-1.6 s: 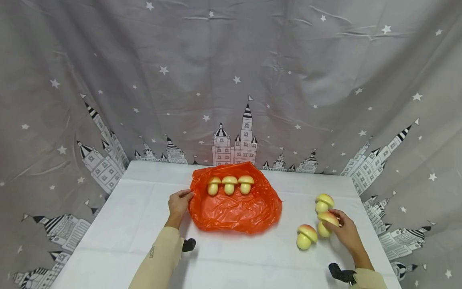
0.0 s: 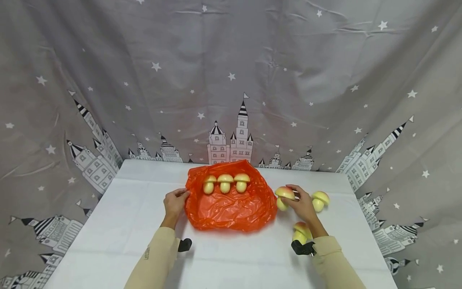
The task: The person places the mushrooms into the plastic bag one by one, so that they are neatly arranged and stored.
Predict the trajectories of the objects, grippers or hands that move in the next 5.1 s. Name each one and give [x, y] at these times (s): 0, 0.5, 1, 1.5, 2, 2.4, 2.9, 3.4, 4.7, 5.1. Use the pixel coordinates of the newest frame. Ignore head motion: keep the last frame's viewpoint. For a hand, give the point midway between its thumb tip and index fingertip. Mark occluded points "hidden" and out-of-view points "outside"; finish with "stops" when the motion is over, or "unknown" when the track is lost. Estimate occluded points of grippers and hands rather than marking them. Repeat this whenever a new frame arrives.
yellow toy mushroom: [284, 197] [265, 195] [248, 193] [236, 195] [226, 196] [217, 199] [209, 200] [208, 204] stops
right hand: [275, 191] [257, 188] [241, 187] [228, 189] [218, 190] [208, 192] [201, 194] [200, 198] [232, 195] [245, 197]

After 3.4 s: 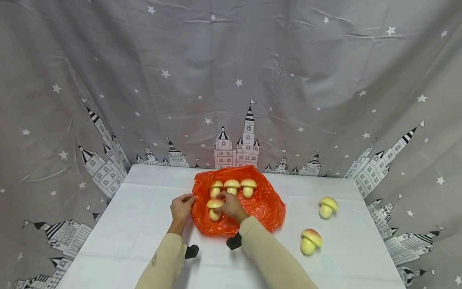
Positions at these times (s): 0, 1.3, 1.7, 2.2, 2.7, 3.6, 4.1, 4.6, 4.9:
yellow toy mushroom: [310, 241] [310, 241] [310, 241] [310, 241] [310, 241] [310, 240] [309, 239] [305, 235] [302, 232]
right hand: [206, 203] [239, 200] [252, 202] [271, 204] [288, 213] [293, 228] [296, 230] [294, 226] [291, 222]

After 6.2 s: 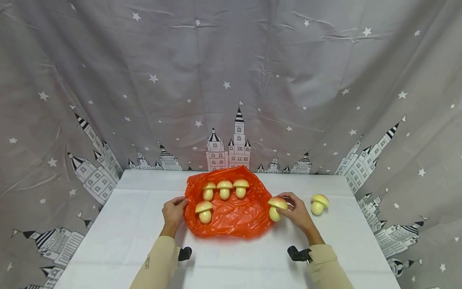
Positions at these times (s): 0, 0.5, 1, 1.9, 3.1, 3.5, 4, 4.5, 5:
yellow toy mushroom: [276, 209] [266, 206] [255, 204] [236, 202] [225, 210] stops
right hand: [268, 202] [257, 198] [247, 196] [228, 195] [215, 204] [215, 205] [223, 199] [243, 190] [268, 187]

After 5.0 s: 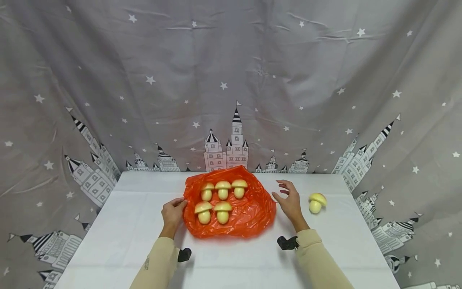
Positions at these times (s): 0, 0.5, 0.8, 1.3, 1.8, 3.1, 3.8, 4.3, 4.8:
yellow toy mushroom: [316, 202] [316, 202] [316, 202] [315, 201] [315, 203] [307, 208] [291, 203] [281, 198] [267, 196]
right hand: [266, 186] [285, 189] [296, 190] [305, 197] [306, 197] [300, 201] [284, 197] [274, 192] [260, 189]

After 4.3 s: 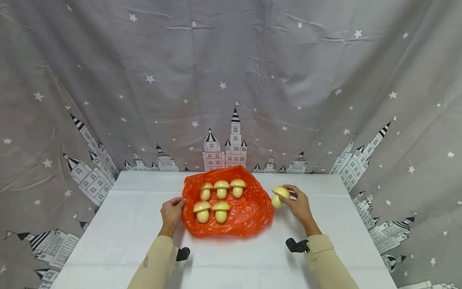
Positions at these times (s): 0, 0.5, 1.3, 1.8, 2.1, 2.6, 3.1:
yellow toy mushroom: [279, 197] [265, 195] [247, 200] [243, 204] [241, 206] stops
right hand: [272, 191] [258, 189] [239, 193] [234, 198] [233, 201] stops

